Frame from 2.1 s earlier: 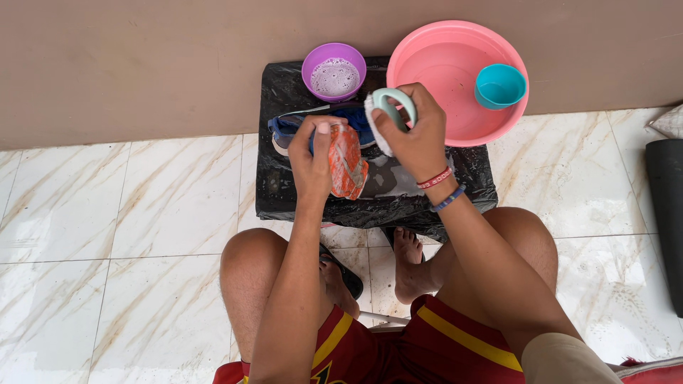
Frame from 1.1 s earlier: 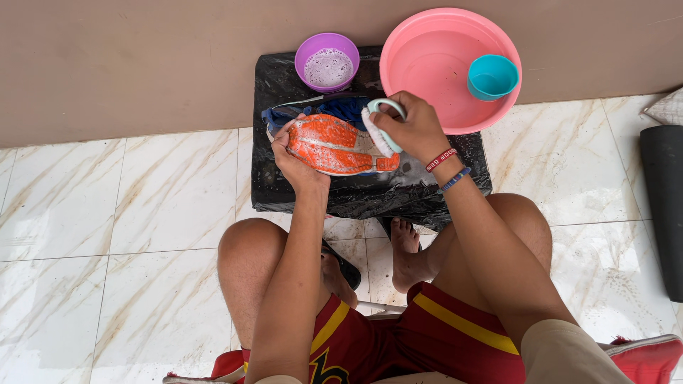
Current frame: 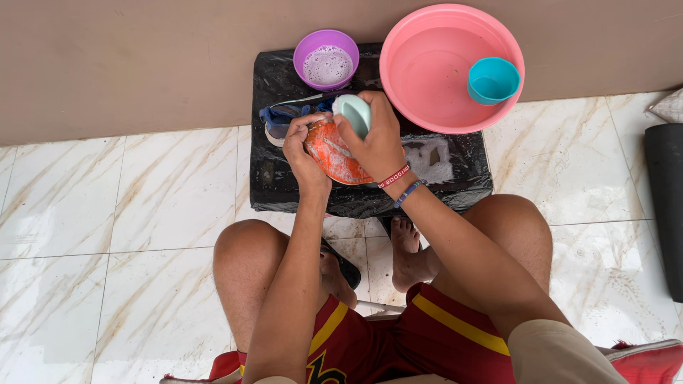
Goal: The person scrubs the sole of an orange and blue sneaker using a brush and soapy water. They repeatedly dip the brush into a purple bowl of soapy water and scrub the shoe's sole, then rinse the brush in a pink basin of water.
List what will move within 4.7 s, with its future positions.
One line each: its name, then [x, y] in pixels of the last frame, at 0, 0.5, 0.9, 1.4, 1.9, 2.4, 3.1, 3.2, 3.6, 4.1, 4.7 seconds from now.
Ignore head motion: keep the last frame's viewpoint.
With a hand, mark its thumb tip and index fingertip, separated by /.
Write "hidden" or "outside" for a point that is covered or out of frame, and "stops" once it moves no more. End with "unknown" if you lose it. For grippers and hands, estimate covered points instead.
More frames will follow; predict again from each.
mint green scrub brush: [352, 115] [355, 114] [357, 109] [348, 117] [336, 137] [337, 150] [357, 115] [333, 153] [346, 132] [336, 144] [336, 146]
left hand: [305, 129]/[321, 118] [302, 128]/[316, 120] [306, 129]/[321, 120] [302, 131]/[315, 122] [300, 129]/[314, 121] [300, 130]/[311, 122] [299, 129]/[313, 123] [294, 133]/[308, 125] [291, 130]/[304, 122] [290, 127]/[304, 124] [286, 122]/[311, 120]
right hand: [341, 116]/[358, 99] [344, 112]/[362, 99] [343, 110]/[360, 93] [335, 120]/[351, 101] [323, 147]/[333, 121] [321, 159]/[330, 132] [342, 122]/[361, 102] [322, 162]/[330, 138] [333, 139]/[348, 121] [325, 151]/[337, 131] [322, 153]/[335, 131]

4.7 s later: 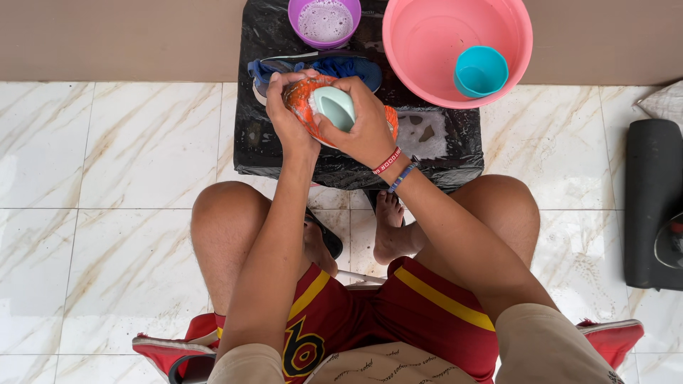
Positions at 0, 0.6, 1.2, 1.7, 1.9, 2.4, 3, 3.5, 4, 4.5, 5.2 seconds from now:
blue sneaker with orange sole: [335, 113] [334, 119] [334, 113] [331, 113] [329, 114] [343, 110] [328, 100] [340, 98] [346, 102] [343, 108] [344, 90]
mint green scrub brush: [332, 108] [356, 90] [358, 88] [352, 98] [347, 96] [365, 89] [347, 91] [347, 93] [351, 96] [364, 89] [346, 100]
left hand: [279, 76]/[306, 77] [285, 84]/[307, 90] [284, 80]/[305, 88] [288, 77]/[310, 85] [288, 78]/[311, 85] [295, 77]/[313, 86] [288, 69]/[314, 76] [291, 79]/[312, 91] [292, 85]/[316, 92] [300, 87]/[327, 91] [284, 84]/[321, 84]
right hand: [317, 115]/[332, 91] [339, 90]/[360, 76] [340, 89]/[362, 77] [334, 99]/[356, 85] [329, 101]/[350, 81] [354, 83]/[372, 74] [330, 90]/[348, 75] [328, 97]/[348, 78] [333, 97]/[349, 81] [350, 88]/[370, 75] [328, 104]/[343, 84]

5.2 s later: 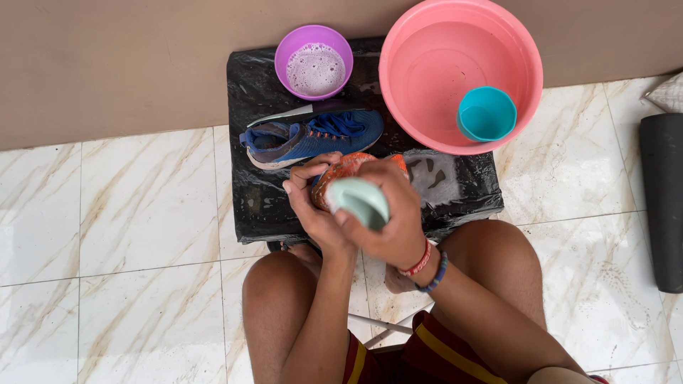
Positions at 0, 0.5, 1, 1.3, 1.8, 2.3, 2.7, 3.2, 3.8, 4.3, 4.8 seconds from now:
blue sneaker with orange sole: [352, 181] [345, 184] [338, 190] [344, 179] [331, 190] [336, 187] [353, 182] [344, 188] [334, 181] [354, 166] [387, 151]
mint green scrub brush: [357, 202] [355, 194] [365, 165] [343, 204] [352, 180] [366, 160] [396, 148] [416, 159] [429, 197] [392, 210] [422, 191]
left hand: [284, 186]/[325, 176] [274, 182]/[316, 173] [277, 179]/[314, 171] [277, 179]/[318, 173] [271, 179]/[310, 171] [268, 173]/[308, 167] [288, 154]/[320, 151] [327, 165]/[317, 154] [283, 156]/[281, 143] [324, 156]/[324, 130] [303, 149]/[294, 128]
right hand: [338, 210]/[352, 183] [335, 201]/[349, 175] [350, 169]/[364, 150] [321, 210]/[333, 184] [335, 185]/[347, 162] [348, 163]/[366, 144] [388, 135]/[399, 127] [410, 146]/[411, 121] [382, 168]/[403, 147] [371, 200]/[368, 153] [406, 154]/[406, 134]

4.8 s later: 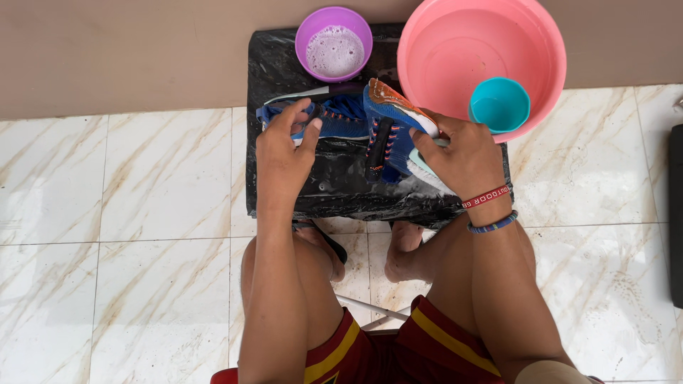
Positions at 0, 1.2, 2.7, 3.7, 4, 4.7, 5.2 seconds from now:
blue sneaker with orange sole: [397, 128] [393, 137] [385, 143] [380, 144] [375, 141] stops
mint green scrub brush: [429, 170] [432, 173] [424, 178] [418, 179] stops
blue sneaker with blue laces: [323, 117] [327, 121] [303, 147] [279, 84] stops
mint and black insole: [323, 92] [323, 95] [286, 133] [254, 68] [255, 70] [297, 89] [303, 97]
left hand: [315, 121]/[307, 100] [323, 132]/[333, 99] [326, 152]/[271, 126] [292, 82]/[241, 74] [300, 61]/[232, 65] [314, 121]/[319, 54] [316, 122]/[335, 68]
right hand: [416, 131]/[417, 113] [416, 143]/[413, 121] [405, 146]/[401, 122] [398, 153]/[395, 126] [400, 151]/[395, 128] [403, 156]/[394, 125] [400, 158]/[390, 128]

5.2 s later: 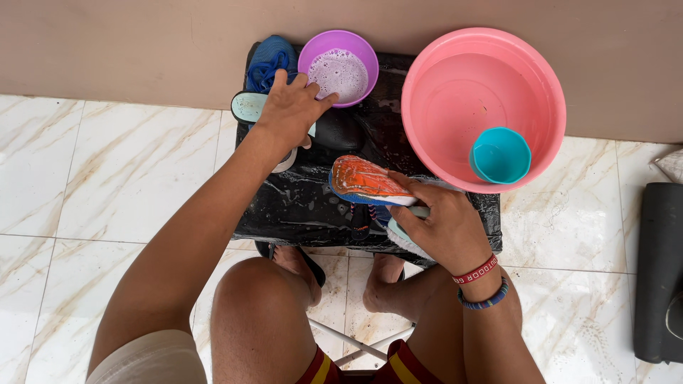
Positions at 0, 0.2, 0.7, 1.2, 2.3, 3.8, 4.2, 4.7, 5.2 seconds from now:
blue sneaker with orange sole: [369, 188] [372, 185] [372, 187] [400, 209] [358, 188] [357, 210] [347, 201] [343, 203] [347, 218]
mint green scrub brush: [409, 234] [410, 229] [408, 244] [434, 199] [339, 45] [368, 171] [354, 217] [355, 221] [364, 204]
left hand: [310, 147]/[335, 94] [316, 144]/[334, 101] [405, 197]/[343, 142] [417, 236]/[394, 159] [344, 157]/[359, 130] [323, 142]/[355, 135] [297, 144]/[341, 145] [282, 155]/[345, 159] [288, 165]/[352, 168]
right hand: [396, 208]/[389, 174] [395, 201]/[390, 172] [392, 216]/[392, 184] [429, 179]/[443, 167] [335, 58]/[348, 34] [355, 175]/[376, 130] [339, 221]/[349, 187] [335, 226]/[344, 192] [344, 206]/[361, 173]

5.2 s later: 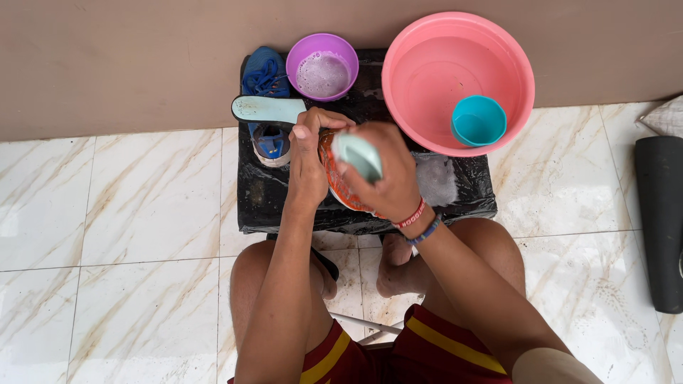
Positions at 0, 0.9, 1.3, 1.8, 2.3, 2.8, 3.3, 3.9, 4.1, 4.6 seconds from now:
mint green scrub brush: [357, 158] [366, 143] [364, 148] [361, 163] [373, 145] [358, 173] [352, 183] [376, 144] [380, 141] [354, 181]
left hand: [290, 128]/[345, 132] [291, 127]/[345, 128] [291, 121]/[343, 129] [288, 123]/[342, 129] [293, 125]/[343, 132] [294, 121]/[345, 130] [293, 118]/[345, 128] [298, 119]/[346, 130] [300, 116]/[351, 125] [288, 117]/[342, 127]
right hand: [342, 162]/[351, 131] [352, 146]/[370, 114] [350, 153]/[368, 119] [346, 167]/[361, 135] [357, 145]/[373, 120] [341, 174]/[354, 146] [336, 186]/[345, 160] [360, 147]/[379, 120] [364, 143]/[384, 114] [339, 185]/[346, 157]

